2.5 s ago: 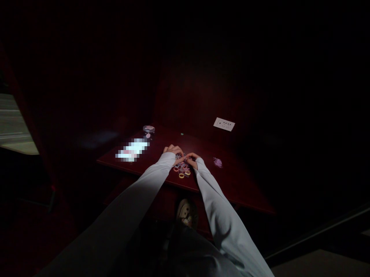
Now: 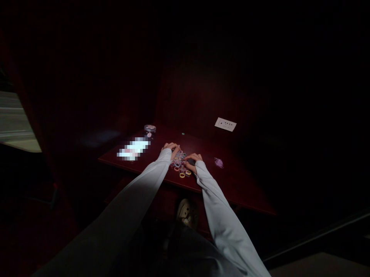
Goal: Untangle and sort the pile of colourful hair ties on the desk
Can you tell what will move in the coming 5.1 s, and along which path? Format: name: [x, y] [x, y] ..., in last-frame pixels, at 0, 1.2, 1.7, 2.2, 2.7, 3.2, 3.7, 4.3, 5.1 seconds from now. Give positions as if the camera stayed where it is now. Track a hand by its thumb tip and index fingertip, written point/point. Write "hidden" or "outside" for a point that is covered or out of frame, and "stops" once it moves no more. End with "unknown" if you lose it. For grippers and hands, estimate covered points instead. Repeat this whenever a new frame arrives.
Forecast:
thin pink hair tie: hidden [186, 157] [188, 156] [191, 154] [200, 157] [199, 157] [199, 158] [199, 158] hidden
left hand: [177, 145]/[180, 151] [182, 154]/[181, 159] [182, 151]/[180, 157] [181, 152]/[179, 157] [180, 152]/[179, 156] [179, 152]/[179, 153] [179, 152]/[179, 153] [180, 152]/[180, 154] [187, 164]/[185, 161]
right hand: [183, 162]/[183, 160] [185, 158]/[186, 159] [188, 155]/[187, 156] [192, 153]/[191, 156] [204, 156]/[203, 159] [195, 157]/[194, 160] [191, 169]/[192, 168] [191, 166]/[194, 167] [194, 160]/[195, 161]

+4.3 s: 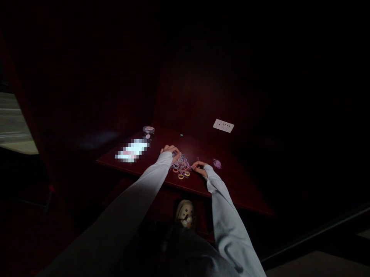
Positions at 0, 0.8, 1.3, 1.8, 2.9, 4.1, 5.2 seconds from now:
thin pink hair tie: [191, 167] [191, 163] [195, 161] [197, 159] hidden [198, 159] [198, 159]
left hand: [179, 154]/[178, 156] [185, 166]/[184, 163] [184, 160]/[182, 160] [182, 158]/[182, 159] [183, 157]/[182, 159] [183, 157]/[181, 160] [179, 150]/[179, 154]

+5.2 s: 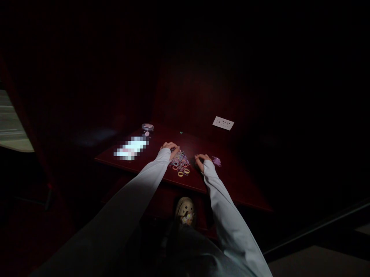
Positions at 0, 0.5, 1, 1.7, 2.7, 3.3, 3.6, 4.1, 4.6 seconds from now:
thin pink hair tie: hidden hidden hidden hidden hidden [185, 165] [188, 164] [195, 158] [202, 152]
left hand: [179, 148]/[178, 152] [180, 150]/[179, 154] [182, 156]/[181, 158] stops
right hand: [195, 155]/[193, 161] [188, 158]/[185, 168] unknown

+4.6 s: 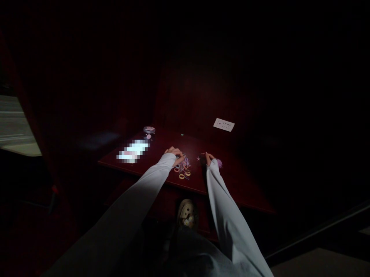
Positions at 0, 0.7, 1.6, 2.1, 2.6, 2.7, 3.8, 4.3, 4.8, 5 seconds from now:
thin pink hair tie: hidden hidden hidden hidden hidden hidden [187, 165] [199, 158] hidden hidden
right hand: [205, 150]/[202, 156] [183, 170]/[185, 169] [185, 167]/[186, 168] unknown

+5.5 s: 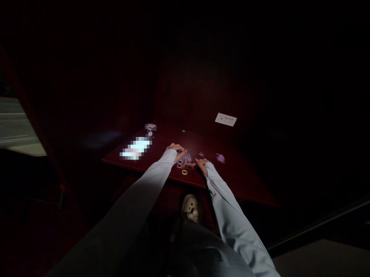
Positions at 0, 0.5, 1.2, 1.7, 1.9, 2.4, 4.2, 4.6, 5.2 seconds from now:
left hand: [185, 151]/[184, 154] [184, 152]/[184, 155] [185, 151]/[184, 155] [185, 151]/[184, 155] [185, 151]/[184, 155] [185, 152]/[185, 155] [187, 149]/[184, 156] [177, 141]/[179, 150] [175, 140]/[178, 150]
right hand: [194, 159]/[190, 167] [189, 161]/[184, 170] [184, 161]/[186, 167] [184, 166]/[185, 167] [184, 166]/[185, 167] [188, 161]/[189, 162] [234, 152]/[230, 159] [228, 153]/[226, 164] [184, 148]/[183, 160]

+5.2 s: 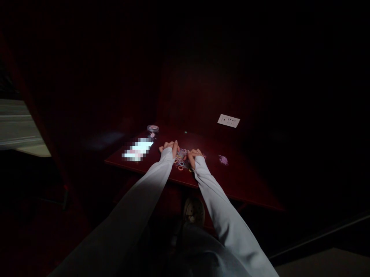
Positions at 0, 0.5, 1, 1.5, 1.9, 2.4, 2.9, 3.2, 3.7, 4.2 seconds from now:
left hand: [176, 141]/[179, 152] [181, 144]/[181, 156] [180, 144]/[181, 156] [180, 144]/[181, 156] [180, 144]/[181, 156] [181, 145]/[181, 155] [181, 148]/[182, 154] stops
right hand: [186, 150]/[184, 161] [188, 154]/[188, 163] [181, 160]/[183, 161] [183, 158]/[183, 159] [181, 160]/[183, 161] [183, 155]/[185, 159] [188, 154]/[188, 157] [190, 155]/[189, 158] [191, 154]/[190, 157] [181, 160]/[184, 163]

